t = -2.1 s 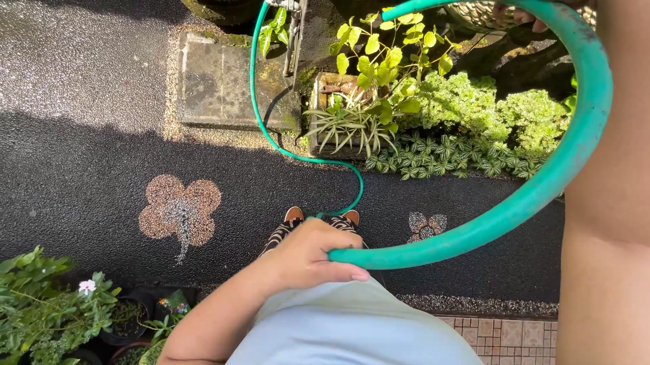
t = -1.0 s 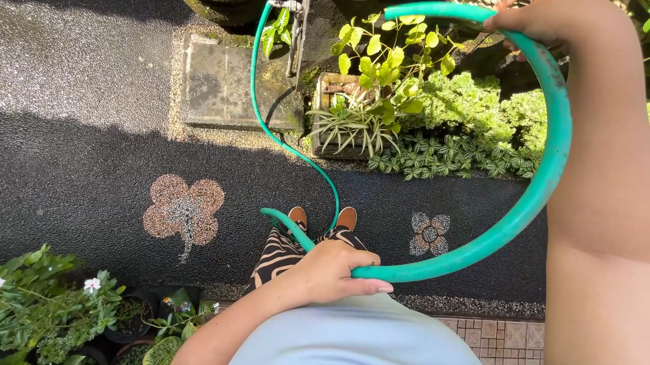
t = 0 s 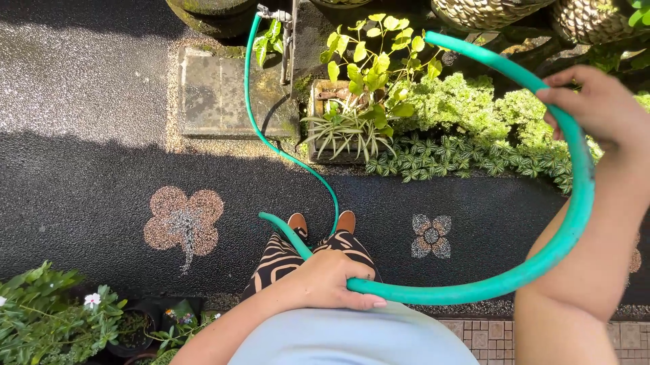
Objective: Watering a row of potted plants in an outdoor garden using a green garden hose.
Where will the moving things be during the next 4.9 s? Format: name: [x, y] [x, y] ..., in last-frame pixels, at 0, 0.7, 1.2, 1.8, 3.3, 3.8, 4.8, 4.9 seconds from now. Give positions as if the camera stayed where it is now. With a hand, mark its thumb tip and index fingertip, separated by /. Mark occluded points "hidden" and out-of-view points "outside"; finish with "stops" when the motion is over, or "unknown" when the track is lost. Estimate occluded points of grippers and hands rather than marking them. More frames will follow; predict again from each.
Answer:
green garden hose: [533, 268] [447, 282] [449, 278] [494, 323] [545, 263] [612, 219] [476, 215] [442, 216]
left hand: [381, 303]/[352, 293] [377, 293]/[342, 287] [380, 292]/[343, 286] [386, 302]/[355, 291] [425, 295]/[388, 284] [482, 278]/[452, 273] [409, 208]/[387, 209] [382, 194]/[360, 194]
right hand: [539, 95]/[543, 89] [442, 193]/[440, 197] [435, 196]/[434, 201] [497, 194]/[492, 193] [533, 93]/[526, 85] [551, 29]/[542, 28] [476, 153]/[475, 161] [445, 166]/[446, 180]

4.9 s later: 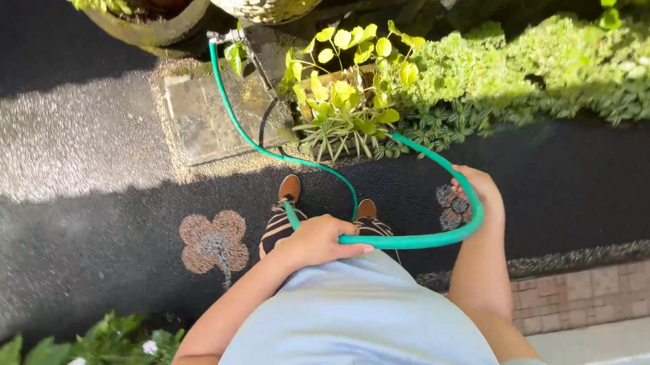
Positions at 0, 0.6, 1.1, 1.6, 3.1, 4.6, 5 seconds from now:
green garden hose: [447, 238] [361, 257] [340, 311] [318, 330] [253, 248] [247, 308] [232, 344]
left hand: [368, 249]/[347, 249] [283, 246]/[266, 245] [256, 305]/[240, 297] [217, 314]/[208, 308] [151, 210]/[146, 203] [141, 234]/[153, 223] [142, 241]/[153, 230]
right hand: [450, 162]/[453, 180] [401, 185]/[399, 194] [389, 213]/[389, 222] [384, 221]/[383, 226] [339, 190]/[336, 196] [356, 228]/[364, 227] [368, 247]/[383, 250]

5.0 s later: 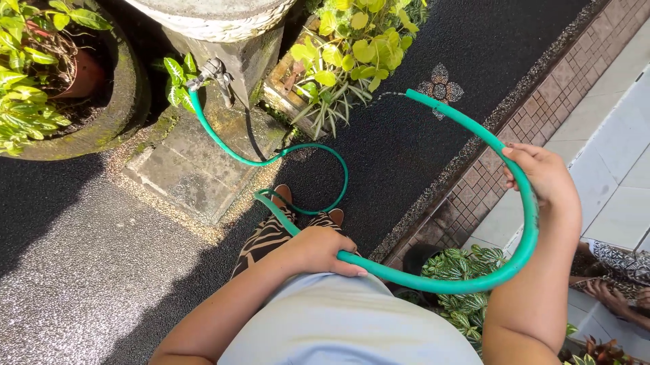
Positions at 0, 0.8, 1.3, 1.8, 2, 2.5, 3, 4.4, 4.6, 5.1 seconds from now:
green garden hose: [493, 280] [475, 275] [372, 222] [385, 231] [398, 259] outside outside [372, 209] [358, 200] [344, 207]
left hand: [362, 274]/[345, 265] [362, 277]/[341, 266] [312, 254]/[294, 260] [320, 259]/[299, 263] [322, 274]/[302, 271] outside/[289, 349] outside [265, 249]/[250, 245] [263, 237]/[259, 229] [260, 241]/[259, 228]
right hand: [504, 151]/[506, 146] [442, 128]/[436, 123] [363, 146]/[365, 153] [383, 140]/[386, 148] [392, 156]/[390, 161] [454, 220]/[450, 204] [473, 156]/[481, 163] [376, 30]/[380, 27] [367, 52]/[374, 45] [354, 84]/[358, 75]

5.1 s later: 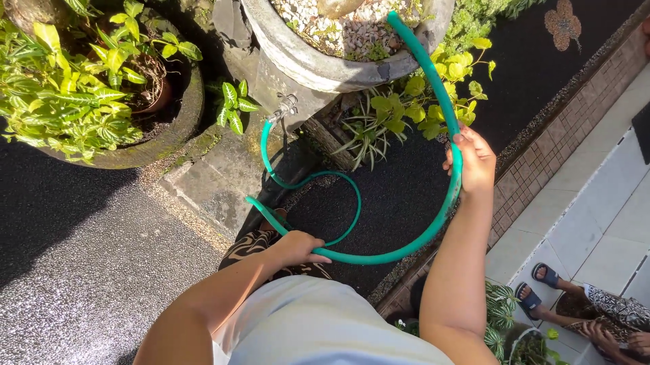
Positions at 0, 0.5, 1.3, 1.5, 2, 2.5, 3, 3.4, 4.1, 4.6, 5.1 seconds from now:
green garden hose: [425, 237] [436, 278] outside outside outside outside outside outside outside outside outside
left hand: [328, 261]/[322, 248] [327, 278]/[320, 262] outside/[343, 360] outside outside outside outside outside outside outside outside
right hand: [456, 136]/[457, 128] [483, 179]/[487, 166] outside outside outside outside outside outside outside outside outside

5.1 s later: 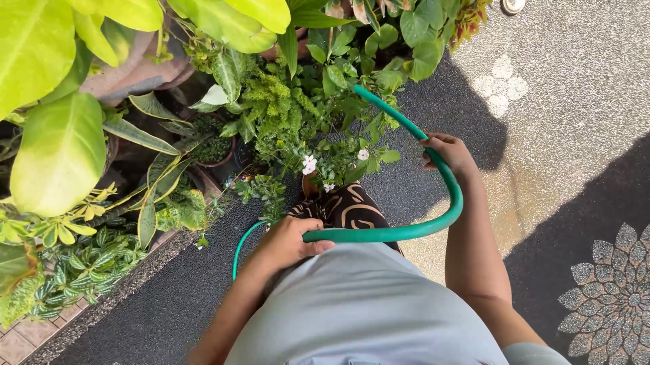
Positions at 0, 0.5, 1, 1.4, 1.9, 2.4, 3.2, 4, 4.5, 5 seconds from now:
green garden hose: [432, 227] [458, 231] [575, 237] outside outside outside outside outside outside outside
left hand: [335, 245]/[319, 241] [360, 239]/[340, 231] [487, 213]/[458, 202] [633, 202]/[600, 185] outside outside outside outside outside outside
right hand: [421, 141]/[421, 138] [467, 125]/[467, 117] [583, 124]/[580, 111] outside outside outside outside outside outside outside

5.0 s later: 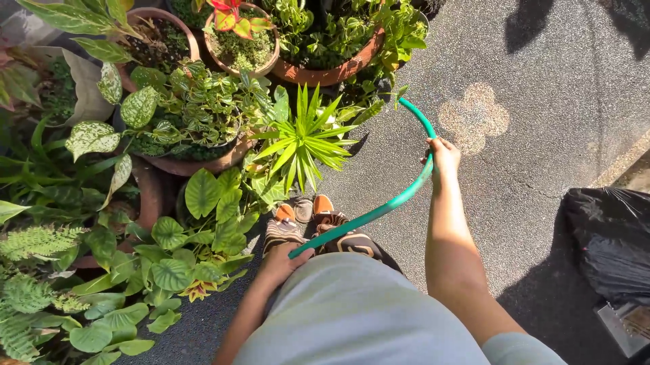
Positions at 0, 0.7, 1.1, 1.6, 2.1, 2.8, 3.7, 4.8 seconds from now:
green garden hose: [391, 205] [397, 200] [402, 196] [400, 188] [425, 156] [456, 97] [442, 112] [440, 115]
left hand: [317, 250]/[299, 263] [320, 247]/[300, 262] [319, 248]/[300, 262] [315, 243]/[296, 259] [331, 224]/[309, 239] [373, 195]/[368, 206] [362, 201]/[347, 220] [361, 199]/[345, 218]
right hand: [426, 138]/[431, 137] [444, 125]/[451, 123] [458, 123]/[467, 119] [457, 112]/[468, 108] [484, 57]/[500, 48] outside [480, 16]/[495, 4] [476, 20]/[486, 9]

